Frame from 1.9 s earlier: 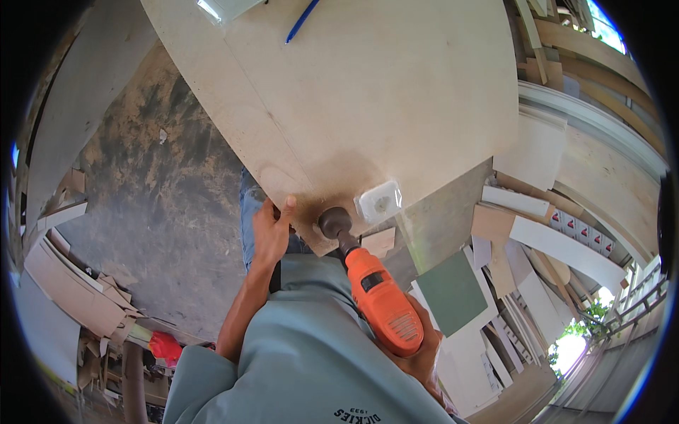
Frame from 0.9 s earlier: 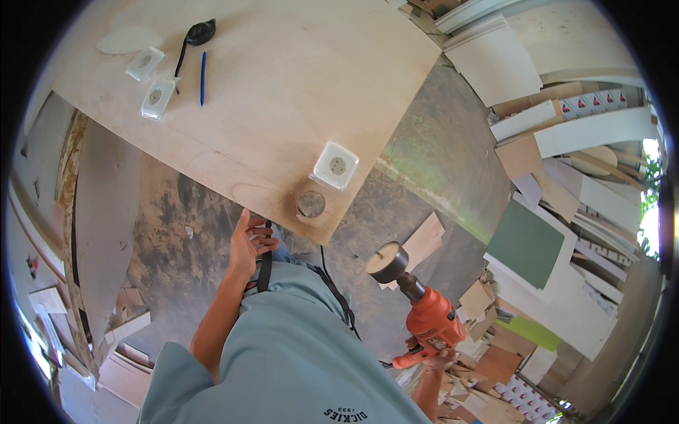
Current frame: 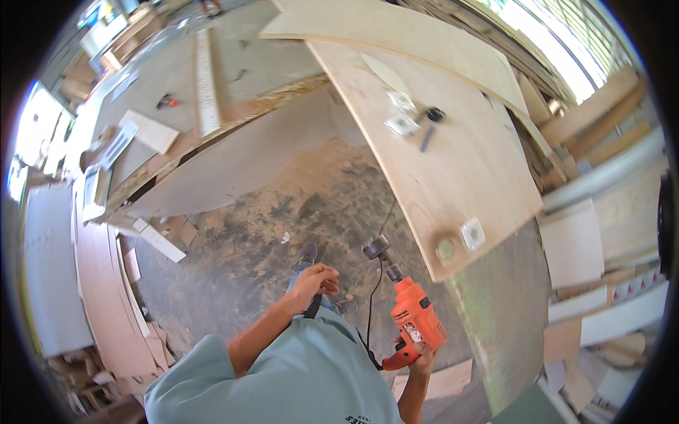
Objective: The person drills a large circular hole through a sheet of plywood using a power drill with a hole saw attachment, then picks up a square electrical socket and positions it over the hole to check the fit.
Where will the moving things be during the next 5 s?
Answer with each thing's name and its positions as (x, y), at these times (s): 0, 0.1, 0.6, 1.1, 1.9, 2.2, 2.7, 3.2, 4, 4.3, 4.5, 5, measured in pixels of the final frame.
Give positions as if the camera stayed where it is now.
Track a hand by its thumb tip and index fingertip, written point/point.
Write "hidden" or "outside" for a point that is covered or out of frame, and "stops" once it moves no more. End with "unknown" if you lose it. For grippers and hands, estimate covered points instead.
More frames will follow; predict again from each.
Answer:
orange power drill with hole saw: (415, 313) (401, 288) (308, 150) (316, 86) (350, 68) (361, 74) (343, 63) (347, 59) stops
left hand: (332, 271)/(333, 275) (325, 273)/(327, 277) (215, 216)/(221, 221) (208, 212)/(214, 216) (247, 218)/(250, 223) (251, 208)/(253, 213) (252, 223)/(252, 232) (253, 267)/(257, 274) (228, 319)/(234, 317) (207, 336)/(211, 335) (201, 342)/(206, 340) (226, 369)/(232, 367)
right hand: (415, 344)/(416, 321) (406, 319)/(405, 297) (328, 162)/(320, 157) (334, 89)/(326, 92) (369, 67)/(361, 79) (377, 73)/(384, 80) (358, 66)/(370, 54) (256, 83)/(264, 67) (216, 217)/(221, 214) (189, 229)/(192, 227) (149, 252)/(152, 250) (146, 321)/(149, 319)

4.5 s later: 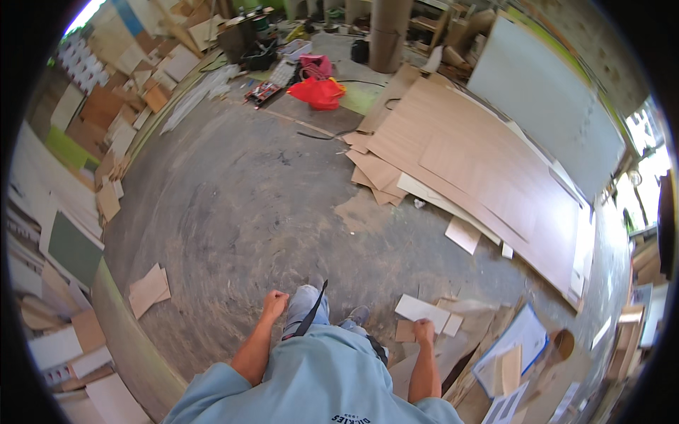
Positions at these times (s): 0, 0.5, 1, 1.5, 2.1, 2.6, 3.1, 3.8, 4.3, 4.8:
left hand: (287, 295)/(285, 298) (263, 266)/(260, 271) (258, 135)/(257, 139) (237, 114)/(236, 116) (265, 104)/(265, 104) (267, 104)/(268, 101) (271, 105)/(272, 104) (248, 91)/(252, 92) (261, 106)/(258, 106) (288, 220)/(292, 220)
right hand: (417, 322)/(415, 325) (381, 242)/(378, 248) (336, 166)/(334, 172) (278, 124)/(283, 127) (223, 123)/(223, 129) (196, 124)/(200, 127) (197, 130)/(199, 136) (193, 169)/(193, 168) (170, 157)/(179, 158) (65, 157)/(65, 149)

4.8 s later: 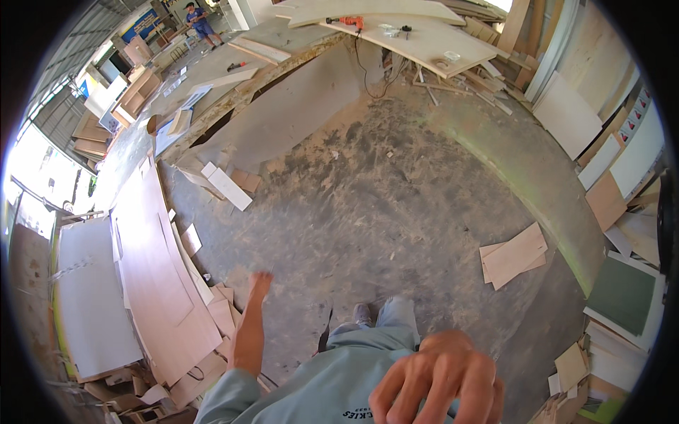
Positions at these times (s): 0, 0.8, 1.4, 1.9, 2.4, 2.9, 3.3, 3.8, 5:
claw hammer with black and orange handle: (236, 66) (236, 66) (236, 66) (218, 67) (225, 60) (323, 23) (344, 13) (341, 8) (337, 14)
left hand: (257, 281)/(256, 282) (286, 246)/(285, 249) (249, 130)/(248, 134) (262, 174)/(265, 174) (198, 95)/(199, 99) (290, 13)/(289, 13) (327, 20)/(329, 21) (322, 25)/(324, 25) (322, 24)/(322, 24)
right hand: outside outside (253, 67)/(252, 71) (223, 79)/(222, 72) (231, 61)/(229, 67) (326, 26)/(322, 30) (347, 17)/(343, 20) (343, 12)/(339, 14) (335, 15)/(334, 17)

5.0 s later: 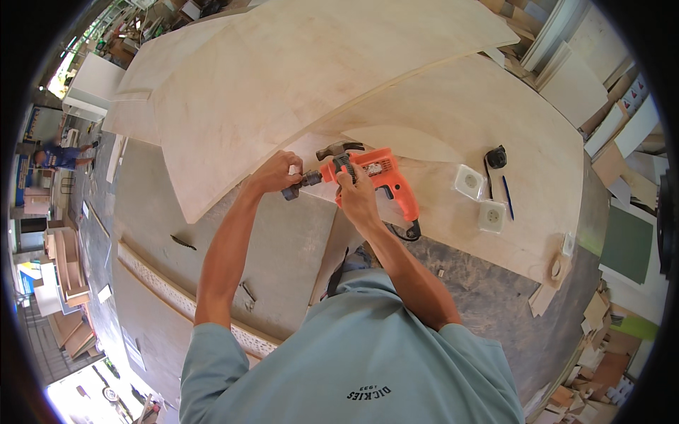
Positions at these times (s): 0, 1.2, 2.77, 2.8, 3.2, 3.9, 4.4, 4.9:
claw hammer with black and orange handle: (344, 167) (340, 176) (419, 168) (418, 168) (416, 158) (407, 148) (415, 156) (415, 156)
small metal nail: (298, 175) (297, 176) (325, 187) (325, 187) (323, 196) (321, 202) (310, 257) (295, 258)
left hand: (298, 177)/(297, 175) (295, 180)/(294, 178) (307, 168)/(313, 175) (307, 167)/(313, 176) (302, 178)/(310, 180) (307, 189)/(312, 190) (302, 247)/(305, 243) (284, 249)/(287, 242)
right hand: (342, 173)/(336, 173) (332, 190)/(336, 172) (420, 179)/(417, 169) (419, 179)/(416, 170) (417, 170)/(415, 158) (393, 154)/(396, 141) (300, 183)/(310, 183) (304, 187)/(305, 181)

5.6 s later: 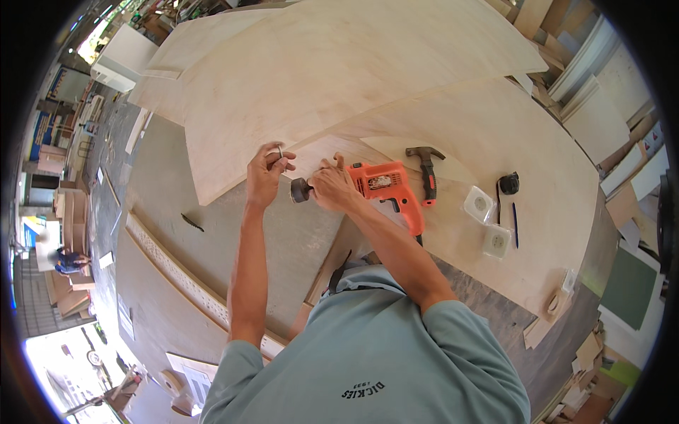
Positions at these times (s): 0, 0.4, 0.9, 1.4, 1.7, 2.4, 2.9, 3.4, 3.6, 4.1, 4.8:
claw hammer with black and orange handle: (428, 173) (428, 173) (426, 170) (422, 171) (424, 169) (338, 184) (340, 186) (334, 195) (356, 177) (395, 171) (335, 211)
small metal nail: (280, 153) (301, 168) (305, 176) (306, 174) (303, 175) (303, 179) (302, 182) (302, 181) (297, 181) hidden hidden
left hand: (283, 160)/(282, 149) (302, 171)/(307, 165) (308, 180)/(313, 176) (307, 179)/(310, 175) (305, 181)/(306, 176) (302, 185)/(306, 180) (301, 188)/(302, 184) (303, 191)/(304, 187) (301, 186)/(302, 183) (308, 193)/(308, 185) (279, 197)/(275, 196)
right hand: (314, 193)/(318, 191) (310, 194)/(311, 190) (426, 173)/(440, 168) (416, 176)/(425, 175) (410, 172)/(410, 177) (332, 187)/(335, 188) (328, 194)/(331, 197) (330, 198)/(333, 202) (351, 183)/(350, 188) (389, 174)/(385, 178) (336, 222)/(336, 221)

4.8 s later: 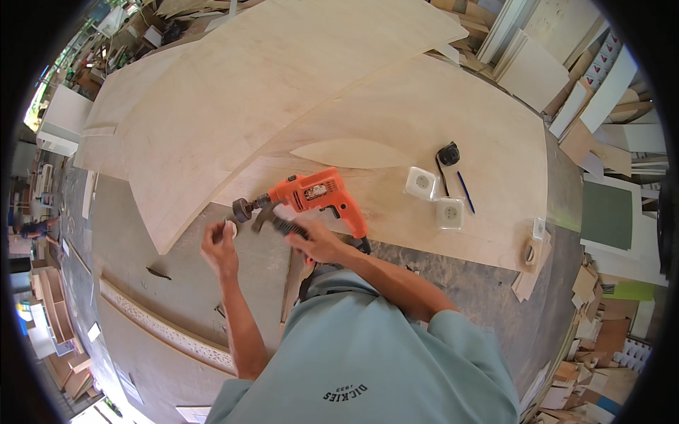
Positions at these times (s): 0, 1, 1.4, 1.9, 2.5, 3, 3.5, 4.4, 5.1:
orange power drill with hole saw: (311, 191) (319, 193) (339, 261) (426, 368) (480, 394) (519, 362) (553, 310) (556, 334) (564, 316)
claw hammer with black and orange handle: (284, 227) (258, 267) stops
left hand: (230, 225)/(227, 226) (282, 182)/(292, 187) (289, 252)/(300, 246) (382, 369)/(391, 361) (464, 386)/(463, 392) (501, 353)/(498, 359) (518, 306)/(514, 296) (520, 270)/(517, 256) (515, 243)/(527, 218)
right hand: (288, 237)/(289, 235) (342, 212)/(351, 187) (369, 275)/(358, 255) (430, 344)/(414, 332) (471, 372)/(468, 365) (508, 354)/(504, 334) (547, 325)/(552, 306) (551, 341)/(549, 336) (558, 329)/(556, 319)

